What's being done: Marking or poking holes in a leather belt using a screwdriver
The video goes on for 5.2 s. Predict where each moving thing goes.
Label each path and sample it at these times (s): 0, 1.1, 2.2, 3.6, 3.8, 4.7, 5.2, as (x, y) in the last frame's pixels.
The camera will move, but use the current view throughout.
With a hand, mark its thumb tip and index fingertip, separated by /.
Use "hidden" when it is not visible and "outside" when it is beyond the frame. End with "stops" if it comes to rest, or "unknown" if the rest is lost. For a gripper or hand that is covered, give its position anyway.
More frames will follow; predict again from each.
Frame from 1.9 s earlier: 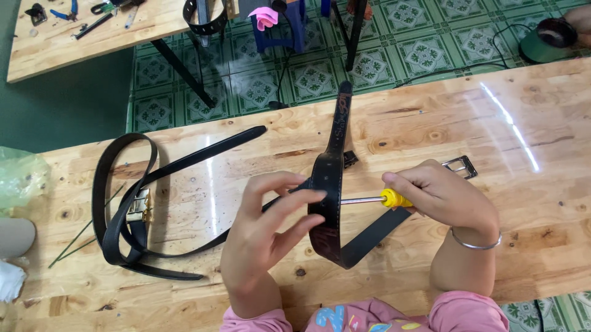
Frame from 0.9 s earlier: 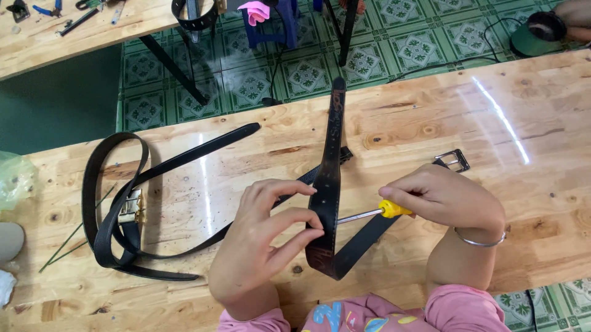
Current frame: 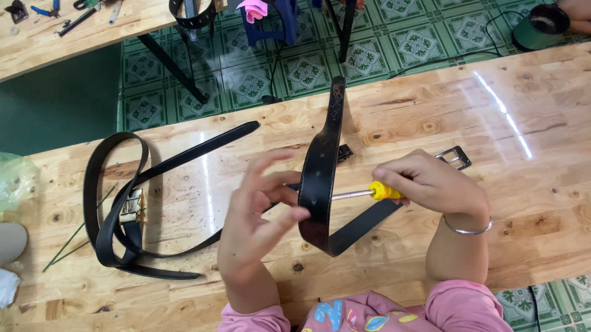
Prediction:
black leather belt with engraved lettering: (317, 189) (321, 195) (317, 205) (316, 213) (314, 215) (311, 217) (311, 222)
yellow and red screwdriver: (380, 191) (385, 177) (382, 192) (354, 197) (357, 198) (370, 197) (366, 199)
left hand: (311, 211)/(290, 156) (314, 250)/(317, 237) (327, 256)/(328, 182) (314, 268)/(300, 190) (300, 251)/(290, 216) (298, 231)/(305, 227) (299, 231)/(303, 227)
right hand: (377, 174)/(394, 198) (385, 157)/(386, 185) (382, 170)/(384, 190) (342, 178)/(358, 203) (345, 175)/(364, 204) (357, 176)/(396, 186) (351, 182)/(389, 187)

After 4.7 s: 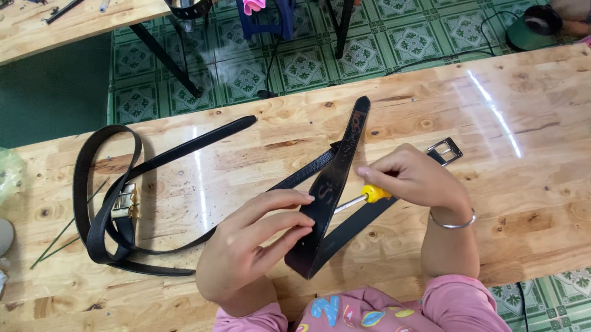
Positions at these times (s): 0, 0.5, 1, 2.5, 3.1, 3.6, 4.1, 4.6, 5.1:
black leather belt with engraved lettering: (316, 214) (315, 219) (316, 213) (321, 202) (318, 189) (327, 186) (350, 180) (351, 181) (356, 173)
yellow and red screwdriver: (371, 194) (367, 196) (370, 190) (358, 196) (448, 217) (520, 260) (495, 226) (487, 209) (486, 197)
left hand: (302, 228)/(309, 223) (302, 227)/(306, 224) (309, 216)/(307, 208) (327, 227)/(330, 186) (325, 209)/(322, 173) (336, 203)/(321, 173) (342, 200)/(350, 192) (354, 204)/(354, 199) (366, 191)/(370, 184)
right hand: (359, 173)/(398, 183) (353, 179)/(391, 184) (357, 173)/(396, 179) (341, 179)/(359, 205) (420, 248)/(387, 249) (516, 285)/(491, 291) (477, 245)/(474, 260) (485, 222)/(476, 242) (482, 210)/(473, 228)

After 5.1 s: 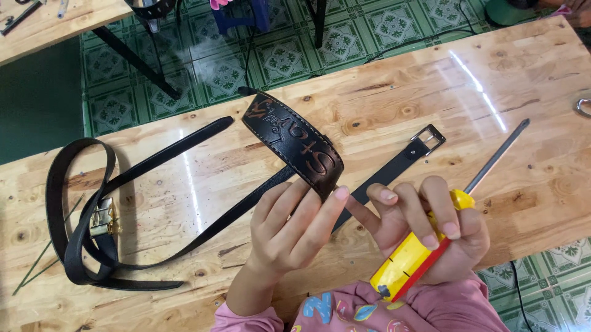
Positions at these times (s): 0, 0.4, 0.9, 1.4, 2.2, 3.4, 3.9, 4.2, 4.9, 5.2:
black leather belt with engraved lettering: (325, 183) (323, 182) (320, 182) (330, 189) (344, 209) (343, 207) (344, 202) (339, 185) (335, 193) (326, 193)
yellow and red screwdriver: (460, 201) (445, 207) (424, 195) (455, 184) (410, 219) (417, 216) (404, 234) (392, 207) (407, 192) (427, 182)
left hand: (338, 200)/(340, 194) (329, 205)/(331, 194) (320, 207)/(325, 191) (338, 223)/(327, 198) (333, 225)/(327, 218) (301, 238)/(299, 233) (334, 211)/(328, 203) (324, 192)/(323, 181) (333, 245)/(337, 203) (330, 253)/(318, 194)
right hand: (456, 216)/(449, 234) (435, 227)/(426, 243) (409, 225)/(403, 233) (414, 188)/(407, 200) (346, 229)/(361, 215) (353, 217)/(368, 205) (346, 217)/(361, 205) (341, 197)/(349, 194) (381, 197)/(364, 187) (379, 207)/(384, 176)

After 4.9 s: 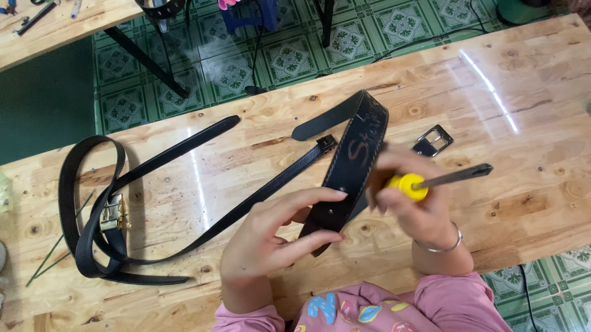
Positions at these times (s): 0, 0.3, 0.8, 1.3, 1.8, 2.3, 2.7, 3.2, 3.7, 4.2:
black leather belt with engraved lettering: (340, 187) (331, 187) (339, 174) (340, 168) (348, 170) (334, 184) (308, 198) (311, 212) (311, 214) (311, 220)
yellow and red screwdriver: (412, 187) (433, 177) (399, 228) (393, 226) (404, 212) (426, 155) (403, 188) (363, 193) (362, 194) hidden
left hand: (338, 239)/(341, 197) (334, 247)/(323, 188) (334, 203)/(320, 179) (332, 201)/(339, 185) (335, 209)/(349, 190) (326, 217)/(322, 183) (281, 191)/(272, 182) (283, 208)/(274, 203) (283, 207)/(286, 202) (289, 213)/(290, 208)
right hand: (386, 192)/(369, 182) (384, 202)/(389, 171) (341, 194)/(348, 190) (345, 187)/(350, 188) (348, 197)/(357, 194) (456, 168)/(402, 168) (380, 186)/(402, 196) (364, 179)/(386, 196) (364, 179)/(387, 192) (356, 186)/(346, 191)

